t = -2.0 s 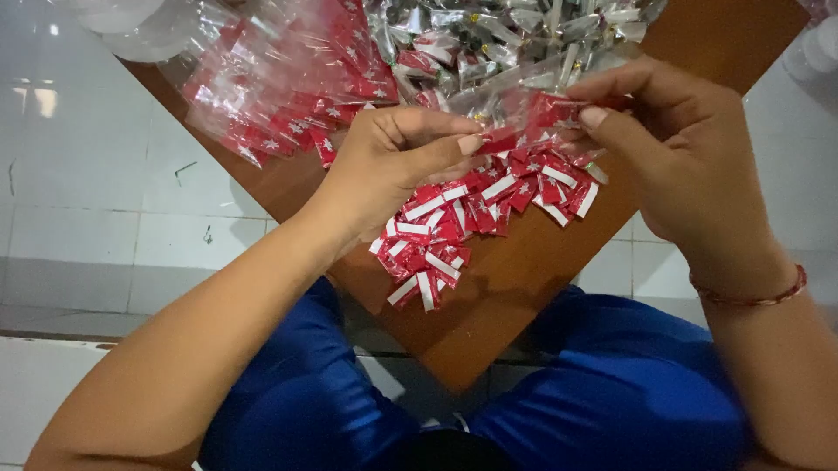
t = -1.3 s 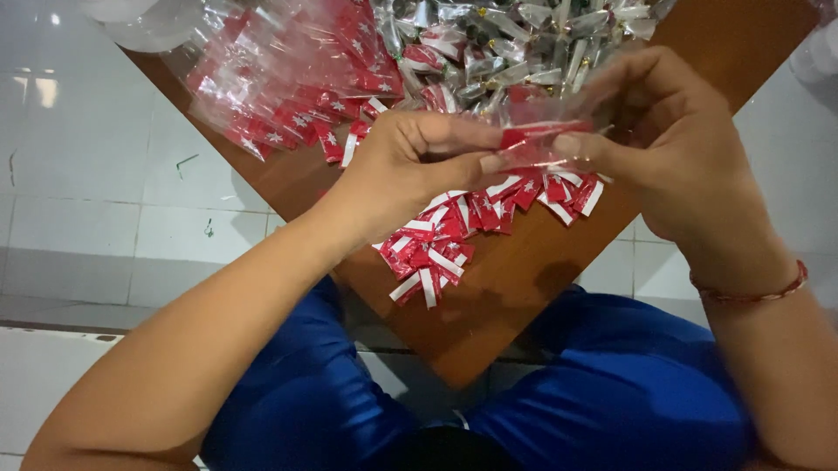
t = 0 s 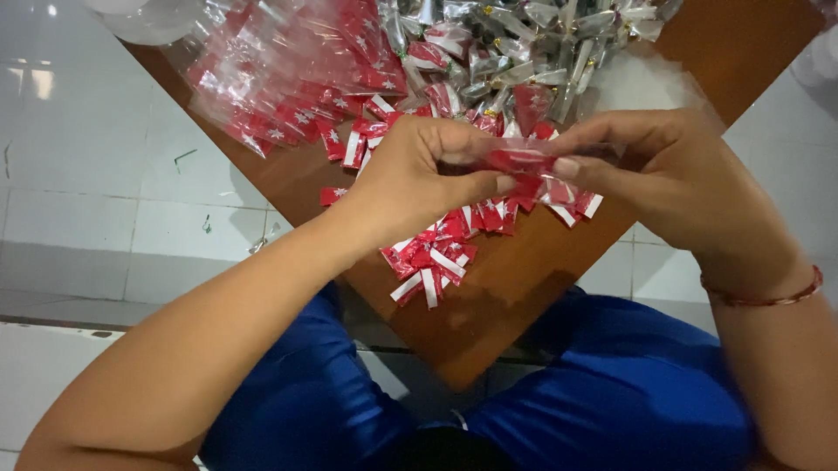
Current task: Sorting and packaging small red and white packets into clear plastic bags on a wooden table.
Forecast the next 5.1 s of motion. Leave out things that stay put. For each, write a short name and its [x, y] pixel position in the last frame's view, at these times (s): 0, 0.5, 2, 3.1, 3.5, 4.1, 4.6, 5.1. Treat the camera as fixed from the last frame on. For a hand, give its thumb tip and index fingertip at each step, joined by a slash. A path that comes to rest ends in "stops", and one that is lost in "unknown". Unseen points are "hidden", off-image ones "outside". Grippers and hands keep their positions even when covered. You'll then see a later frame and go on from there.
clear plastic bag: [534, 162] [535, 167] [512, 122] [519, 125] stops
red and white packet: [516, 161] [501, 166] [477, 119] stops
red and white packet: hidden hidden [532, 174] [583, 107] [602, 109] [611, 93] [591, 111] [622, 86]
left hand: [513, 185]/[528, 162] [518, 194]/[539, 159] [480, 133]/[483, 111] [487, 138]/[497, 126] stops
right hand: [559, 166]/[539, 155] [539, 170]/[542, 168] [517, 183]/[519, 170] [588, 107]/[573, 101] [573, 121]/[574, 107] [597, 103]/[604, 86] [577, 116]/[576, 109] [623, 87]/[624, 70]

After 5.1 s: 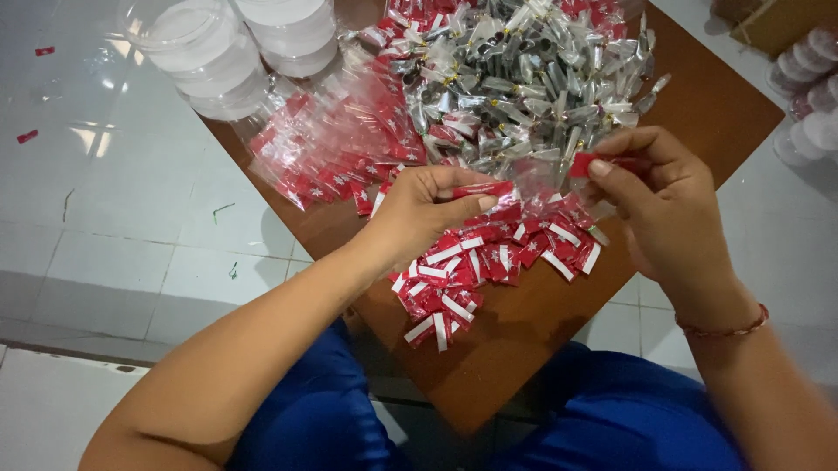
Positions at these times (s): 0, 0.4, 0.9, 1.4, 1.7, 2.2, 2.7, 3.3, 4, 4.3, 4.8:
clear plastic bag: [521, 191] [517, 192] [518, 191] [518, 189] [516, 193] [520, 203] [526, 210] [526, 219] [532, 231] stops
red and white packet: [597, 165] [567, 193] [576, 173] [573, 176] [566, 186] [553, 187] [540, 194] [525, 206] [509, 220] stops
left hand: [491, 203]/[497, 188] [491, 205]/[497, 192] [490, 206]/[498, 185] [490, 203]/[494, 190] [488, 207]/[494, 192] [500, 217]/[508, 196] [505, 228]/[520, 199] [507, 236]/[518, 217] [523, 249]/[536, 238] [518, 235]/[513, 251] [515, 233]/[528, 226]
right hand: [598, 166]/[597, 154] [559, 199]/[556, 191] [585, 175]/[580, 162] [579, 178]/[579, 166] [581, 184]/[569, 182] [563, 194]/[569, 186] [554, 204]/[571, 182] [554, 205]/[541, 196] [529, 220]/[540, 218] [541, 225]/[526, 214] [537, 225]/[529, 204]

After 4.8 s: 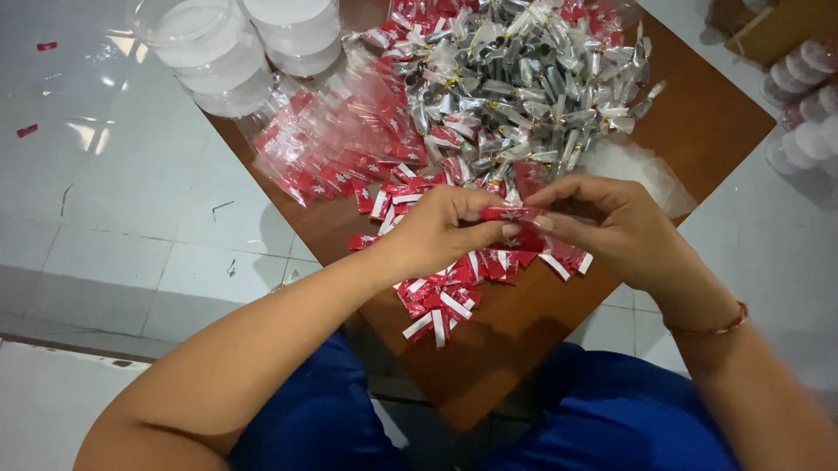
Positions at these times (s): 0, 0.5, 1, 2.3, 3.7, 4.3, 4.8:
clear plastic bag: [530, 225] [528, 221] [525, 221] [509, 225] [379, 118] hidden hidden
red and white packet: [511, 215] [510, 217] [507, 219] [510, 232] hidden hidden hidden
left hand: [515, 232]/[527, 226] [516, 246]/[531, 225] [511, 240]/[525, 216] [488, 222]/[496, 221] [399, 126]/[376, 114] [421, 121]/[393, 70] [462, 155]/[448, 116]
right hand: [536, 225]/[529, 205] [538, 240]/[525, 226] [532, 241]/[526, 225] [542, 228]/[526, 217] [554, 211]/[540, 201] [587, 205]/[600, 168] [617, 152]/[607, 148]

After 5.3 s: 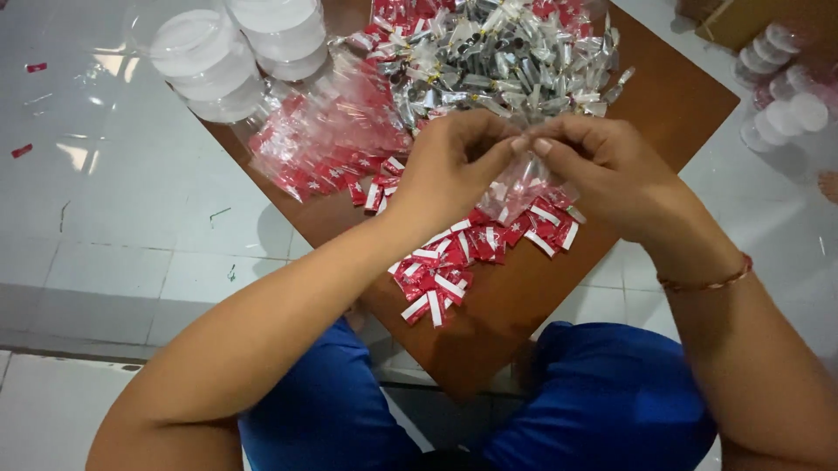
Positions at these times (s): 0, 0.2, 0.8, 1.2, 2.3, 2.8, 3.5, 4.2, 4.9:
clear plastic bag: [524, 181] [510, 167] [498, 175] [486, 184] [506, 174] [507, 179] [494, 189] [493, 183] [488, 189]
left hand: [519, 147]/[521, 143] [490, 136]/[497, 133] [476, 132]/[494, 159] [470, 129]/[483, 158] [482, 139]/[495, 157] [488, 169]/[487, 148] [491, 163]/[493, 162] [475, 134]/[489, 158] [472, 129]/[489, 164]
right hand: [541, 146]/[524, 142] [543, 129]/[538, 123] [512, 150]/[511, 159] [494, 169]/[496, 163] [528, 133]/[527, 138] [538, 139]/[523, 142] [493, 183]/[500, 153] [506, 163]/[510, 161] [483, 178]/[490, 170]

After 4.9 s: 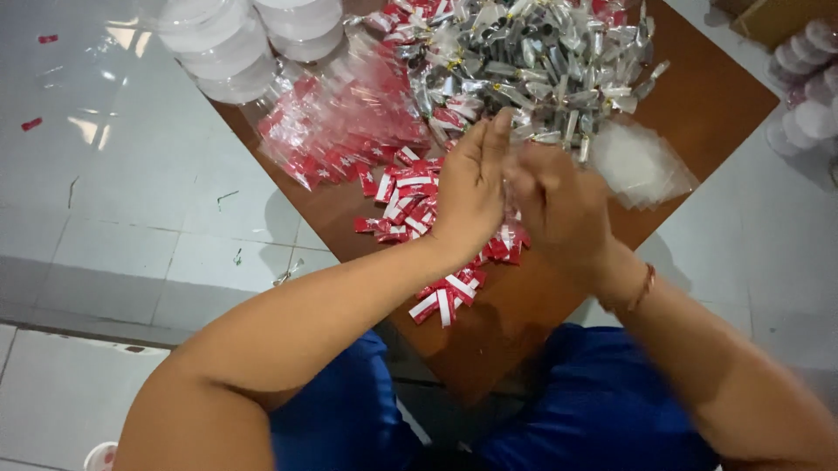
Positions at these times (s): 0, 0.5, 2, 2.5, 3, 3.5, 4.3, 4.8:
clear plastic bag: [511, 183] [537, 173] [543, 156] [538, 155] [540, 166] [538, 163] [545, 178] [536, 169]
red and white packet: hidden hidden [591, 130] [557, 146] [540, 159] [528, 181] [524, 197] [526, 181]
left hand: [499, 117]/[513, 156] [530, 154]/[545, 144] [519, 163]/[531, 138] [519, 164]/[528, 152] [521, 174]/[531, 158] [499, 137]/[509, 129] [532, 173]/[525, 202] [525, 177]/[539, 158]
right hand: [506, 171]/[514, 163] [574, 126]/[571, 137] [613, 130]/[627, 118] [583, 144]/[585, 136] [560, 184]/[547, 159] [564, 168]/[565, 172] [562, 186]/[534, 182] [562, 163]/[532, 183]

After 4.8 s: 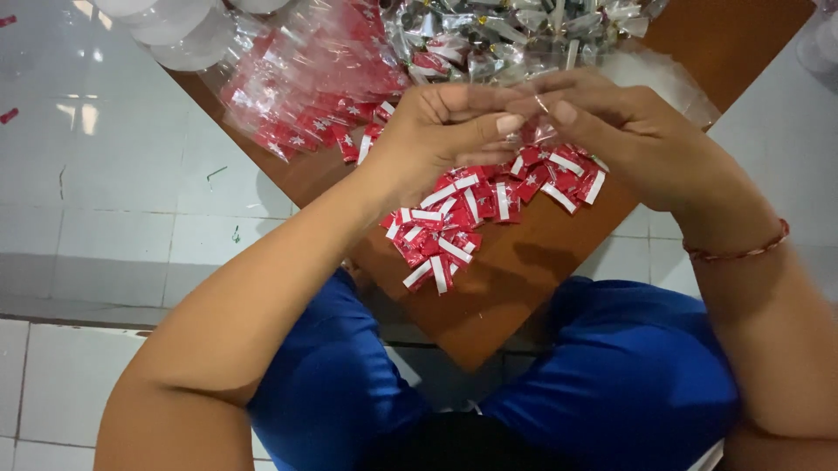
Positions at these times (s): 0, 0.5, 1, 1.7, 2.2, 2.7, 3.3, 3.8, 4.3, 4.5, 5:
clear plastic bag: [524, 118] [480, 73] [481, 66] [488, 70] [508, 88] [516, 99] [545, 102] [539, 122] [534, 128] stops
red and white packet: [513, 133] [478, 82] [477, 84] [479, 90] [485, 94] hidden hidden hidden hidden hidden hidden
red and white packet: hidden hidden [527, 177] [563, 103] [585, 47] [562, 74] [535, 106] [520, 128] [521, 122] [518, 123] [510, 123]
left hand: [511, 129]/[527, 104] [467, 84]/[473, 61] [463, 86]/[471, 64] [473, 83]/[473, 66] [473, 95]/[481, 70] [482, 108]/[491, 85] [499, 131]/[512, 112] [511, 143]/[525, 124] [506, 136]/[516, 123] [506, 139]/[520, 125] [513, 142]/[520, 120]
right hand: [553, 109]/[521, 134] [559, 147]/[546, 144] [531, 193]/[520, 184] [547, 115]/[543, 100] [610, 48]/[609, 33] [566, 86]/[571, 61] [549, 112]/[570, 48] [529, 135]/[541, 128] [537, 139]/[518, 132] [534, 140]/[522, 133] [539, 129]/[535, 123]

